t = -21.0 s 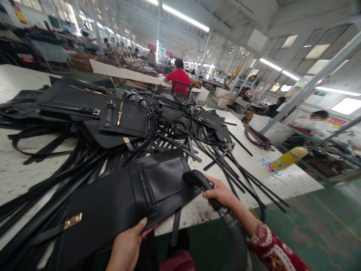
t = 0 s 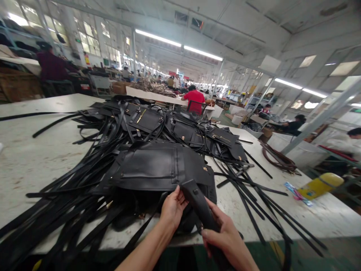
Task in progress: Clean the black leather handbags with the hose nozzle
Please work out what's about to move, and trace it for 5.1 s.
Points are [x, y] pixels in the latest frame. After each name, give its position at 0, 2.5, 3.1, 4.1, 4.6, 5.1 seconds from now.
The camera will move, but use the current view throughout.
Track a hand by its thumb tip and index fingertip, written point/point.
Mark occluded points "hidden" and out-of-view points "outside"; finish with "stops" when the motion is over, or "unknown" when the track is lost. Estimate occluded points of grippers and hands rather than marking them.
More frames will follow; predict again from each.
black hose nozzle: [200, 206] [180, 186] [135, 216] [145, 195] [143, 210] [170, 200]
black leather handbag: [158, 175] [154, 177] [152, 185] [152, 186] [156, 183] [156, 190]
left hand: [180, 187]/[184, 188] [179, 198]/[180, 203] [120, 206]/[121, 205] [121, 226]/[127, 199] [124, 221]/[128, 196] [131, 185]/[129, 175]
right hand: [201, 231]/[202, 198] [177, 199]/[184, 177] [138, 245]/[139, 205] [145, 215]/[145, 188] [140, 243]/[139, 202] [170, 223]/[171, 189]

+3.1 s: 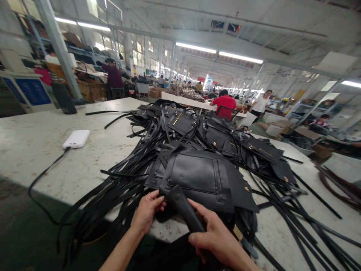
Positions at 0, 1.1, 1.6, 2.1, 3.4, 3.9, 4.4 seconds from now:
black hose nozzle: [186, 210] [196, 193] [198, 208] [219, 205] [196, 176] [214, 174] [237, 180]
black leather handbag: [195, 184] [195, 185] [197, 183] [197, 190] [192, 195] [191, 196] [186, 196]
left hand: [168, 197]/[167, 196] [168, 215]/[170, 191] [172, 211]/[171, 189] [178, 180]/[174, 169] [175, 161]/[175, 160] [175, 164]/[176, 162] [160, 165]/[162, 165]
right hand: [192, 240]/[186, 200] [201, 213]/[194, 186] [201, 240]/[192, 199] [223, 230]/[217, 193] [195, 191]/[193, 168] [214, 189]/[211, 166] [236, 193]/[234, 170]

